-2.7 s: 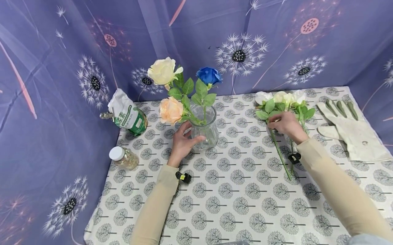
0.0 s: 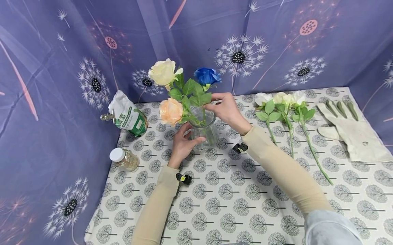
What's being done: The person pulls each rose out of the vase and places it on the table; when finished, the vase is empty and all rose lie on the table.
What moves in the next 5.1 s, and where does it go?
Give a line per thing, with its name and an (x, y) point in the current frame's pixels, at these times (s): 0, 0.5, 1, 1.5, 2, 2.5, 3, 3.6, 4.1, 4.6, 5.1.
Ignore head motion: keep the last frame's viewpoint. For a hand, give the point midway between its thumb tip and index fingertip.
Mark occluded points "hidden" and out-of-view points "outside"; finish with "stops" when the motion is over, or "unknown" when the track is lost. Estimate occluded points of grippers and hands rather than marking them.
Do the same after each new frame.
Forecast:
blue rose: (203, 92) (207, 90) (212, 83) (221, 75) (235, 65) (256, 55) (274, 54) (274, 72) (262, 91) (258, 107) (257, 114)
right hand: (205, 104) (208, 100) (210, 91) (218, 81) (230, 72) (247, 61) (263, 57) (267, 76) (259, 96) (258, 111) (256, 118)

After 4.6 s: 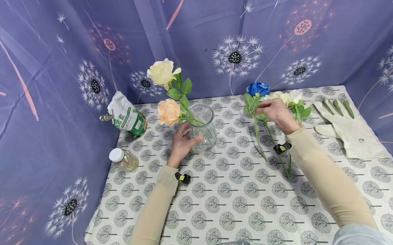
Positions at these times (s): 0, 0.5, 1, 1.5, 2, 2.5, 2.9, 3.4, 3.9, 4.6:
blue rose: (254, 104) (252, 110) (250, 110) (249, 111) stops
right hand: (255, 110) (254, 117) (254, 119) (253, 120) (255, 119) (255, 114) (244, 112) (220, 111) (197, 107) (187, 106)

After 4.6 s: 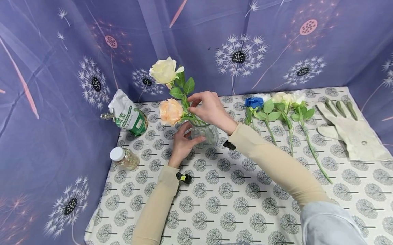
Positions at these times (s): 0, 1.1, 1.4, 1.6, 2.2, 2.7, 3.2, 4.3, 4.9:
cream rose: (179, 92) (181, 90) (183, 87) (185, 83) (195, 69) (207, 59) (225, 50) (278, 41) (280, 55)
right hand: (189, 106) (190, 103) (191, 100) (192, 98) (197, 83) (208, 71) (223, 60) (271, 49) (273, 65)

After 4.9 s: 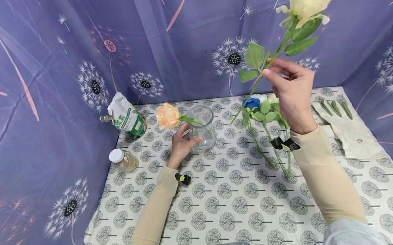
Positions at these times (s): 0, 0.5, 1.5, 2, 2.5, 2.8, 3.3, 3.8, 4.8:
cream rose: (274, 56) (263, 74) (242, 100) (240, 109) (239, 113) (238, 115) (237, 118) (237, 119) (236, 124)
right hand: (267, 66) (258, 83) (245, 110) (242, 117) (242, 121) (241, 123) stops

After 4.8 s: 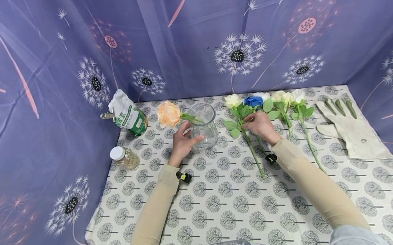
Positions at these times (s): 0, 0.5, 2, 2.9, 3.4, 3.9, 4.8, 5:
peach rose: (185, 116) (185, 116) (185, 116) (185, 114) (185, 114) (184, 113) (188, 96) (190, 92)
right hand: (245, 124) (245, 117) (200, 113) (196, 119) (197, 119) (196, 119) (195, 102) (196, 98)

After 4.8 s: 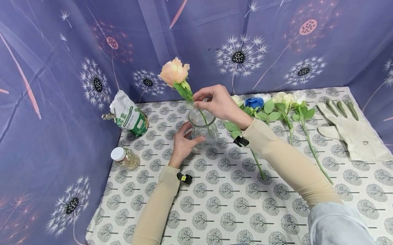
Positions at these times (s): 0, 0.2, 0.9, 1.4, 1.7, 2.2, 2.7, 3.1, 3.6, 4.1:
peach rose: (189, 97) (191, 93) (205, 71) (218, 58) (228, 51) (231, 65) (231, 87) (230, 103) (229, 115) (227, 123)
right hand: (196, 103) (197, 99) (207, 82) (219, 68) (228, 63) (232, 72) (233, 93) (231, 107) (229, 119) (228, 125)

